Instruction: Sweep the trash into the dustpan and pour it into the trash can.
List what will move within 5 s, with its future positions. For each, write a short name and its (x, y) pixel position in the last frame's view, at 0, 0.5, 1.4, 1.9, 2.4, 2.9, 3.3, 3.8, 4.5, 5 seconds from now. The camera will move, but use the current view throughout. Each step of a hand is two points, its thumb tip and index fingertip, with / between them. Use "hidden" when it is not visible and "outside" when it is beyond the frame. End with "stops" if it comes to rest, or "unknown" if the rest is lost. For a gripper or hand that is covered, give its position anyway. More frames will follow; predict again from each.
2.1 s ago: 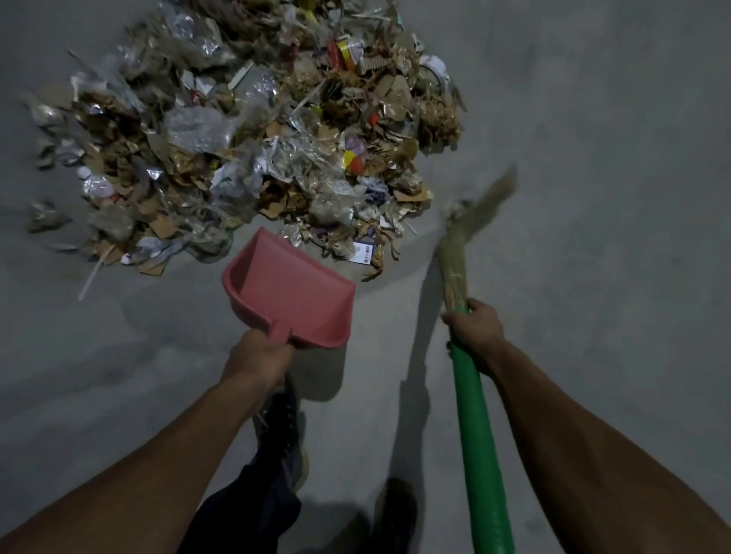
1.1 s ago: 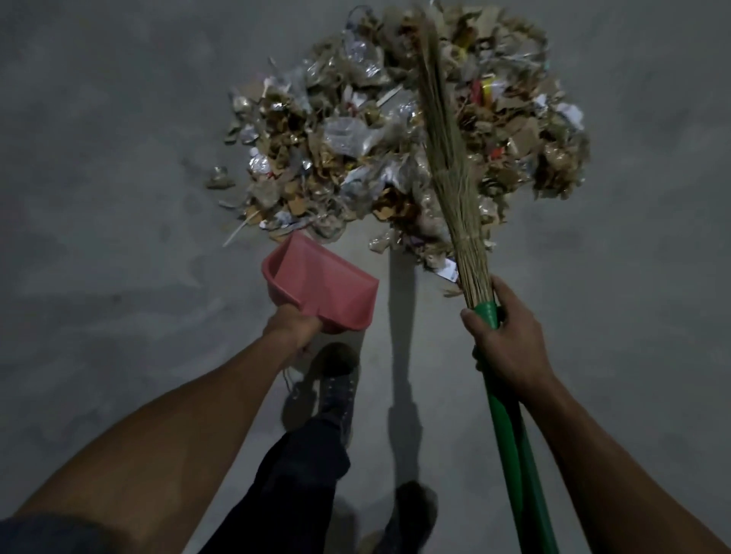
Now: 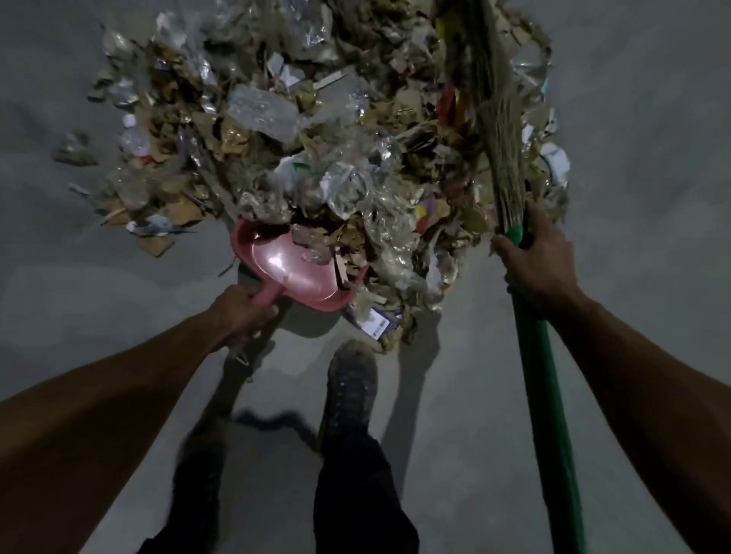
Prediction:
pink plastic dustpan: (297, 263) (337, 235) (337, 230) (332, 233) outside hidden hidden hidden hidden hidden
straw broom with green handle: (515, 238) (478, 237) (442, 282) (468, 306) hidden hidden hidden hidden hidden hidden
pile of cardboard and plastic scraps: (326, 143) (335, 141) (328, 145) (329, 131) (317, 164) (358, 175) stops
left hand: (275, 309)/(270, 315) (318, 259)/(317, 253) (299, 254)/(291, 228) (289, 271)/(284, 232) outside unknown
right hand: (498, 234)/(517, 198) (470, 243)/(468, 221) (429, 283)/(432, 242) (451, 311)/(456, 256) unknown

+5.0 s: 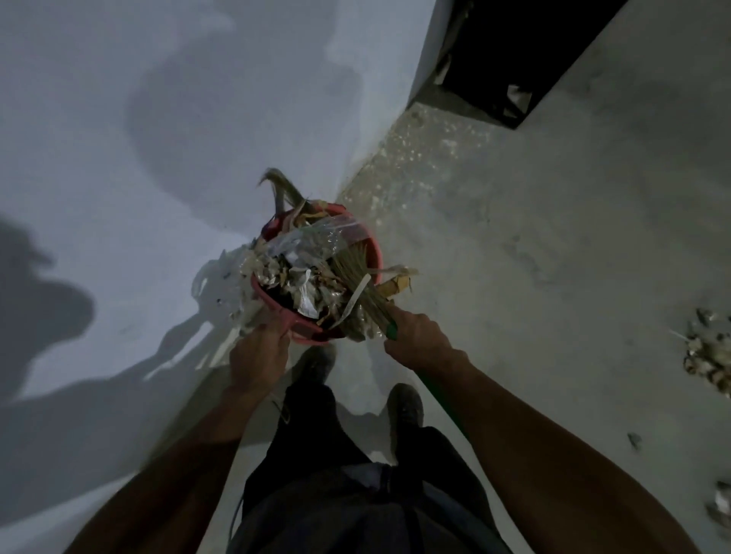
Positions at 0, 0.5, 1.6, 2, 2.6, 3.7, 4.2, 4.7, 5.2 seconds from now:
pink plastic dustpan: (292, 303) (283, 267) (285, 272) (292, 258) (289, 262) (296, 403) (562, 412) outside outside
straw broom with green handle: (391, 329) (353, 305) (377, 312) (342, 320) (337, 320) outside outside outside outside
left hand: (286, 332)/(282, 312) (283, 276)/(280, 271) (280, 268)/(276, 272) (308, 267)/(302, 273) (294, 272)/(292, 272) (241, 443)/(242, 416) (461, 448)/(460, 419) outside outside
right hand: (387, 339)/(379, 314) (346, 309)/(349, 293) (367, 317)/(373, 304) (337, 324)/(343, 312) (332, 322)/(340, 311) outside outside outside outside

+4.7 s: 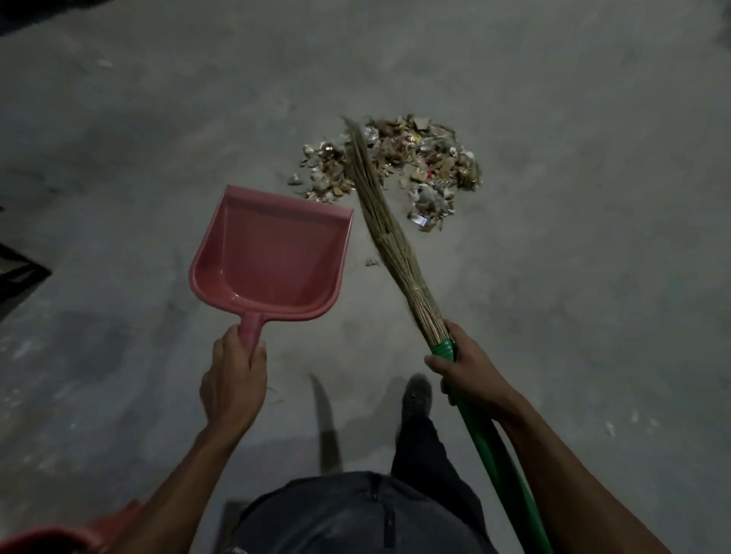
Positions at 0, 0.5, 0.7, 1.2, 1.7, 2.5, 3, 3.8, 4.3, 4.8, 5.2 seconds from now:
pink plastic dustpan: (272, 255) (346, 172) (341, 161) (327, 170) (347, 219) (387, 181) (385, 193) (378, 197) (397, 158) (425, 127) (413, 139)
straw broom with green handle: (443, 348) (488, 213) (470, 196) (433, 205) (433, 226) (478, 185) (432, 202) (426, 201) (459, 152) (494, 157) (475, 162)
pile of cardboard and plastic scraps: (400, 162) (400, 162) (400, 162) (400, 162) (400, 162) (400, 162) (383, 164) (384, 166) (376, 163) (376, 163) (378, 157)
left hand: (258, 343)/(242, 333) (343, 232)/(330, 235) (341, 212)/(328, 215) (334, 201)/(329, 198) (350, 237)/(344, 235) (384, 201)/(382, 195) (383, 208)/(374, 208) (375, 213)/(366, 211) (394, 177)/(390, 179) (423, 150)/(424, 148) (416, 158)/(408, 156)
right hand: (427, 357)/(433, 321) (480, 217)/(476, 197) (464, 200)/(459, 184) (434, 208)/(429, 205) (432, 228)/(430, 229) (470, 187)/(474, 190) (423, 198)/(427, 198) (421, 204)/(424, 203) (455, 155)/(456, 150) (489, 159)/(493, 157) (473, 164)/(472, 161)

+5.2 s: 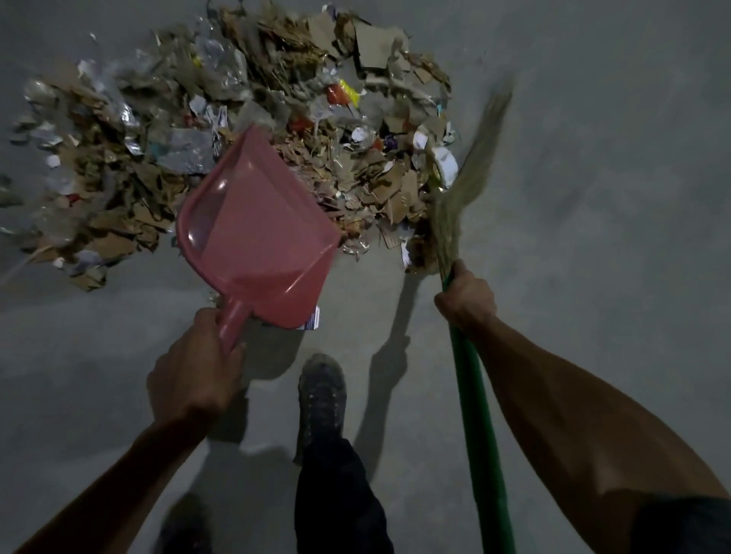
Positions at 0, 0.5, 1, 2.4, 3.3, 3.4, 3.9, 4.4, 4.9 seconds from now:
pink plastic dustpan: (258, 232) (228, 245) (216, 288) (213, 420) (266, 274) (265, 267) (273, 246) stops
straw broom with green handle: (452, 288) (443, 310) (426, 337) (374, 381) (427, 207) (428, 184) (409, 214) (435, 206) (403, 265)
pile of cardboard and plastic scraps: (246, 143) (223, 139) (223, 145) (198, 230) (218, 176) (217, 167) (219, 160) (224, 162) (227, 170)
left hand: (243, 341)/(221, 319) (215, 343)/(193, 345) (203, 377)/(181, 370) (211, 481)/(208, 489) (257, 310)/(248, 323) (255, 304)/(245, 315) (257, 277)/(248, 282) (250, 288)/(238, 261) (253, 284)/(239, 265)
right hand: (444, 298)/(448, 274) (434, 319)/(450, 272) (418, 351)/(423, 319) (361, 391)/(363, 334) (417, 218)/(419, 178) (426, 200)/(421, 166) (414, 228)/(395, 195) (439, 221)/(423, 188) (402, 277)/(387, 236)

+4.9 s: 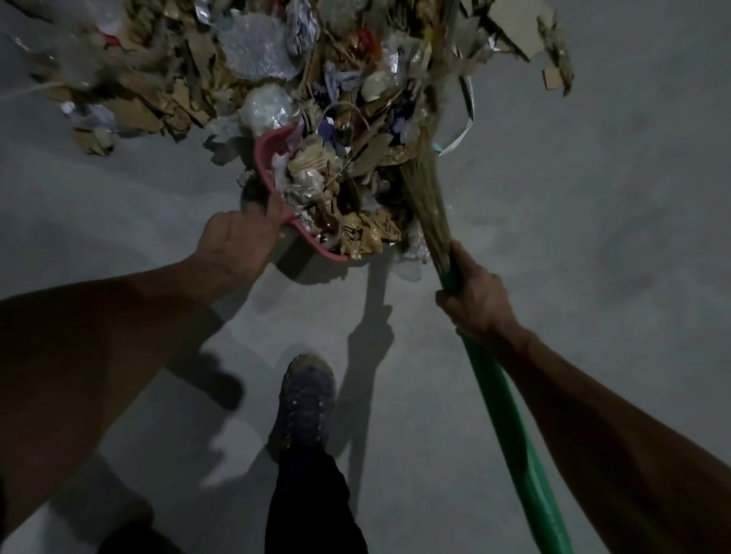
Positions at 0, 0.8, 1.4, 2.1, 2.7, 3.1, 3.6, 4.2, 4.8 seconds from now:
pink plastic dustpan: (308, 196) (310, 191) (303, 199) (54, 304) hidden hidden hidden hidden hidden
straw broom with green handle: (451, 279) (460, 253) (441, 302) outside hidden hidden hidden hidden hidden
pile of cardboard and plastic scraps: (297, 86) (303, 91) (302, 86) hidden hidden (328, 35) stops
left hand: (273, 226)/(267, 197) (284, 221)/(263, 210) (271, 234)/(252, 222) (2, 415)/outside unknown
right hand: (444, 291)/(446, 238) (460, 267)/(450, 226) (437, 312)/(434, 256) outside/(375, 479) unknown

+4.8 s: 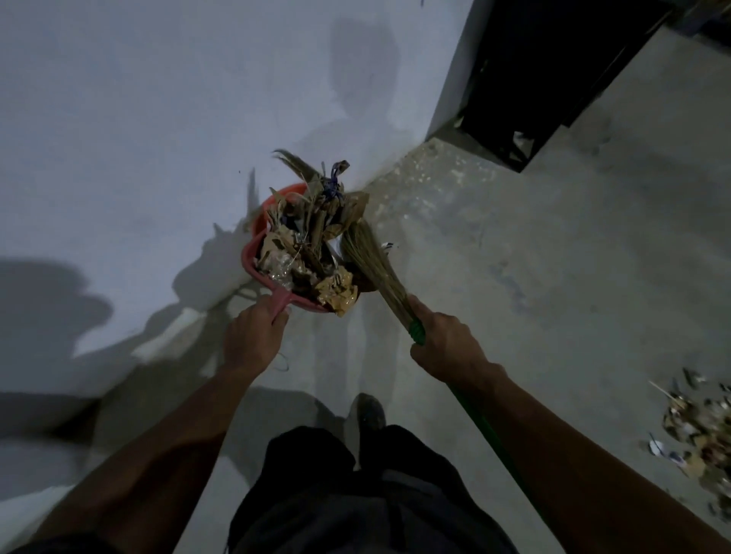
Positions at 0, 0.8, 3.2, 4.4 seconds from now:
pink plastic dustpan: (294, 267) (268, 195) (231, 199) (500, 268)
straw broom with green handle: (417, 331) (325, 236) (299, 312) (460, 497)
left hand: (285, 307)/(272, 307) (255, 209)/(253, 207) (206, 203)/(205, 205) (421, 270)/(424, 262)
right hand: (418, 341)/(411, 288) (317, 237)/(329, 221) (286, 314)/(309, 298) (459, 472)/(477, 477)

